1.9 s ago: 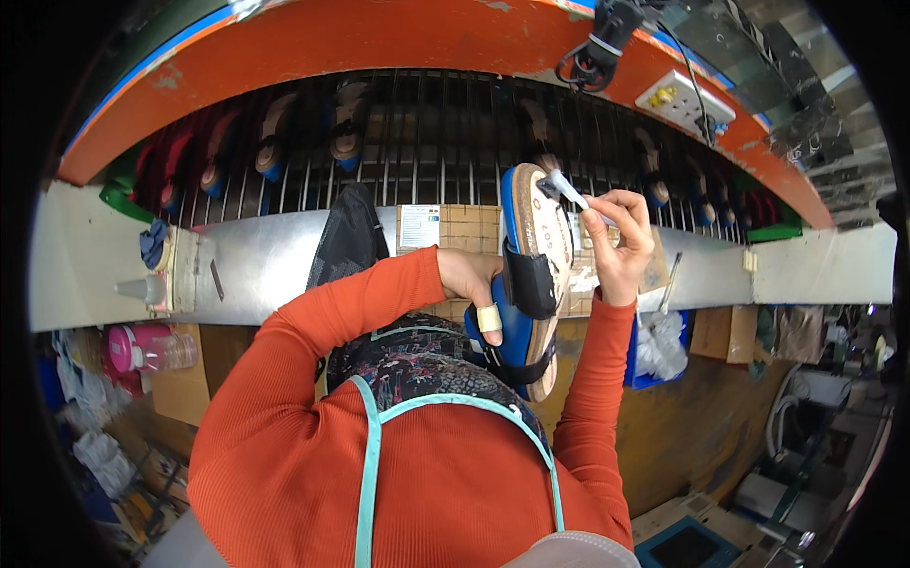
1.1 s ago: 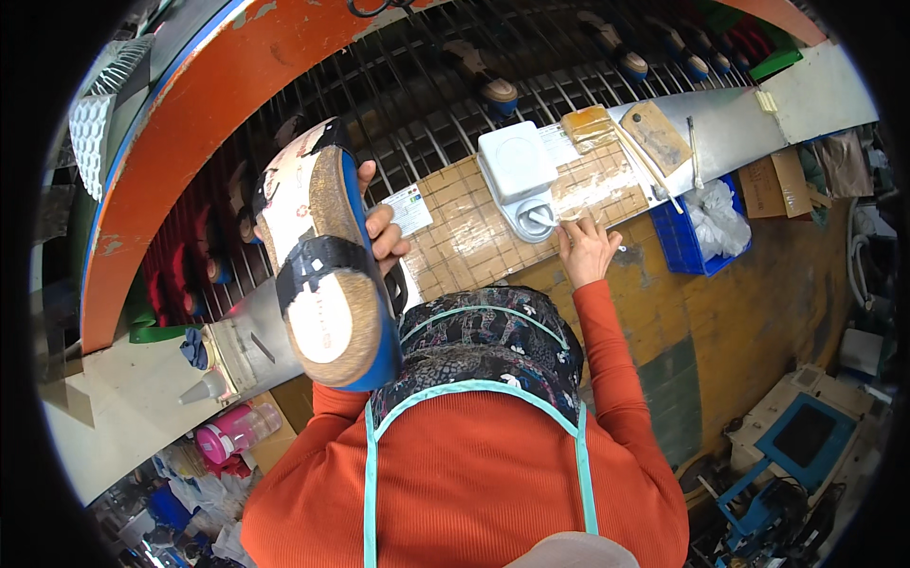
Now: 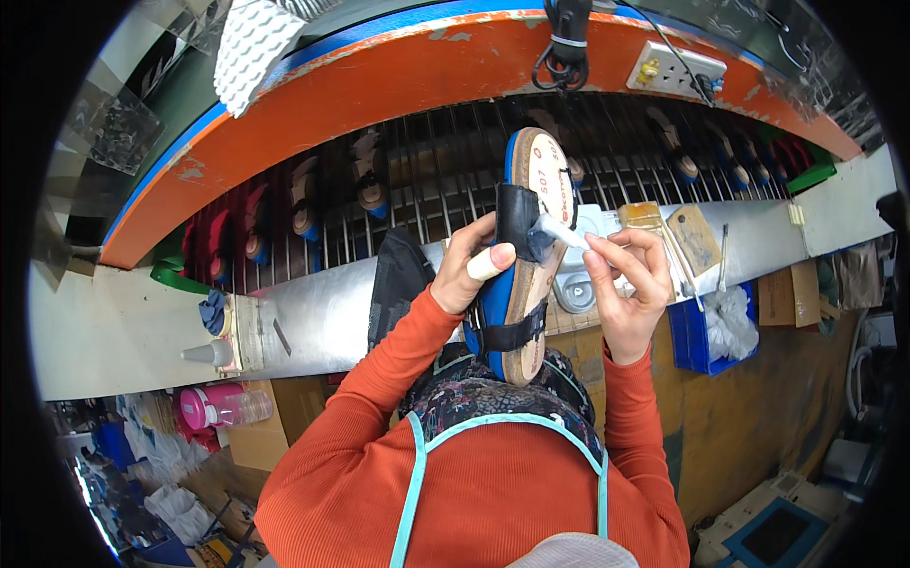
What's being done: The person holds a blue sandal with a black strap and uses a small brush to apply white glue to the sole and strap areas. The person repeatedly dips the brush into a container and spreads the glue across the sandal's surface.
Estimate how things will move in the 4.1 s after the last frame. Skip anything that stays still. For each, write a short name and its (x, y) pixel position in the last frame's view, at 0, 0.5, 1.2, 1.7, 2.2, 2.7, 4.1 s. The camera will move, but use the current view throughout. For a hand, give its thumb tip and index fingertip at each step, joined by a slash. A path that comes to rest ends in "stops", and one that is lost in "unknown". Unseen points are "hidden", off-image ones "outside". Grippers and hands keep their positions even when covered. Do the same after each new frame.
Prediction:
blue sandal with black straps: (523, 256) (516, 253) (507, 262) (483, 262) (479, 253) (486, 241) (571, 203)
small white glue brush: (566, 236) (555, 206) (551, 262) (530, 232) (514, 276) (521, 307) (622, 219)
left hand: (508, 251)/(526, 221) (498, 248)/(521, 217) (459, 198)/(519, 198) (456, 210)/(498, 231) (448, 188)/(502, 208) (452, 175)/(502, 191) (545, 139)/(562, 156)
right hand: (583, 256)/(590, 234) (577, 224)/(582, 203) (569, 277)/(573, 258) (555, 259)/(559, 237) (531, 298)/(536, 276) (539, 323)/(542, 302) (645, 229)/(644, 213)

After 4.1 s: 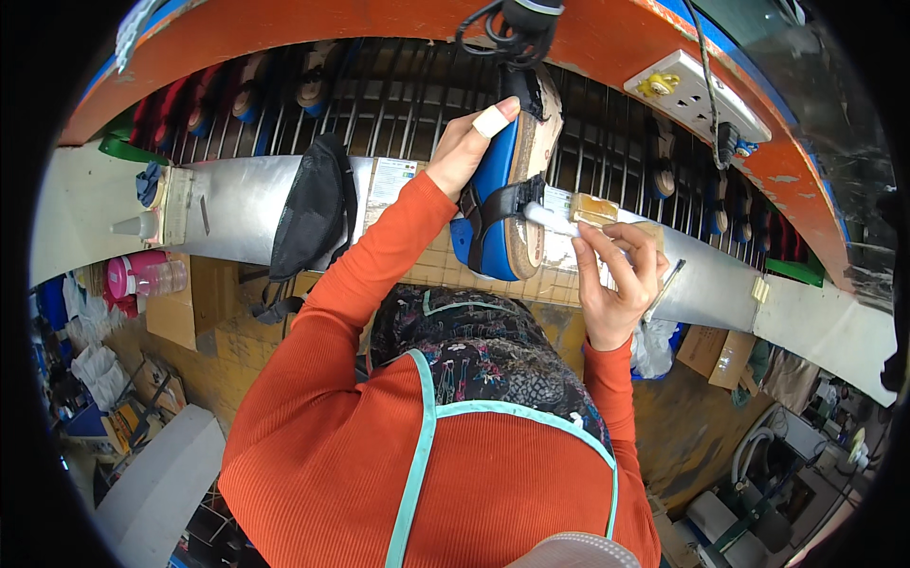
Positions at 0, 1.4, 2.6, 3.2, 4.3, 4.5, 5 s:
blue sandal with black straps: (509, 177) (322, 316) (394, 181) (405, 138) (400, 90) stops
small white glue brush: (555, 222) (354, 257) (485, 122) (512, 121) (546, 157) (542, 214) (511, 271)
blue sandal with black straps: hidden (475, 95) (475, 95) (475, 95) (477, 158) (417, 218) (276, 130)
left hand: (508, 100)/(528, 122) (421, 278)/(424, 374) (367, 130)/(454, 138) (374, 113)/(434, 123) (425, 143)/(462, 164) (392, 240)/(451, 198) (237, 244)/(241, 104)
right hand: (576, 244)/(581, 229) (376, 249)/(368, 231) (507, 157)/(514, 141) (512, 132)/(506, 141) (506, 173)/(529, 161) (518, 239)/(514, 236) (516, 278)/(519, 279)

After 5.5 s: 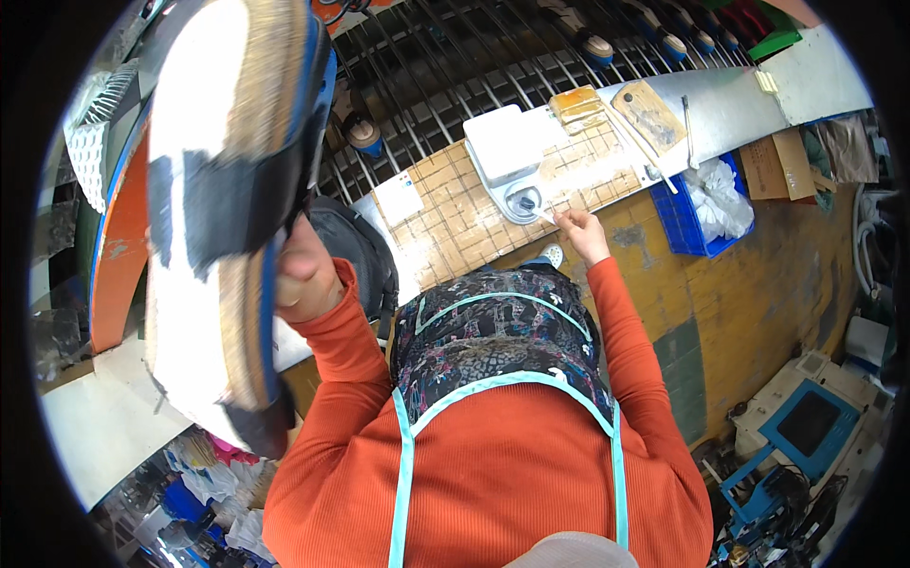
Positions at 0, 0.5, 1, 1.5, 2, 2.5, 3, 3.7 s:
small white glue brush: (545, 214) (566, 146) (530, 98) (535, 41) (538, 58) (537, 96) (542, 151) (512, 119)
blue sandal with black straps: (235, 220) (454, 180) (465, 157) (467, 143) (460, 144) (461, 154) (450, 160) (441, 160)
left hand: (256, 257)/(206, 197) (448, 149)/(427, 121) (462, 153)/(452, 140) (462, 144)/(457, 138) (458, 143)/(454, 134) (456, 146)/(451, 129) (449, 148)/(440, 139) (438, 150)/(435, 144)
right hand: (555, 215)/(555, 223) (587, 175)/(600, 160) (546, 122)/(554, 100) (568, 65)/(582, 39) (575, 71)/(583, 50) (580, 105)/(585, 80) (572, 172)/(578, 149) (557, 142)/(573, 121)

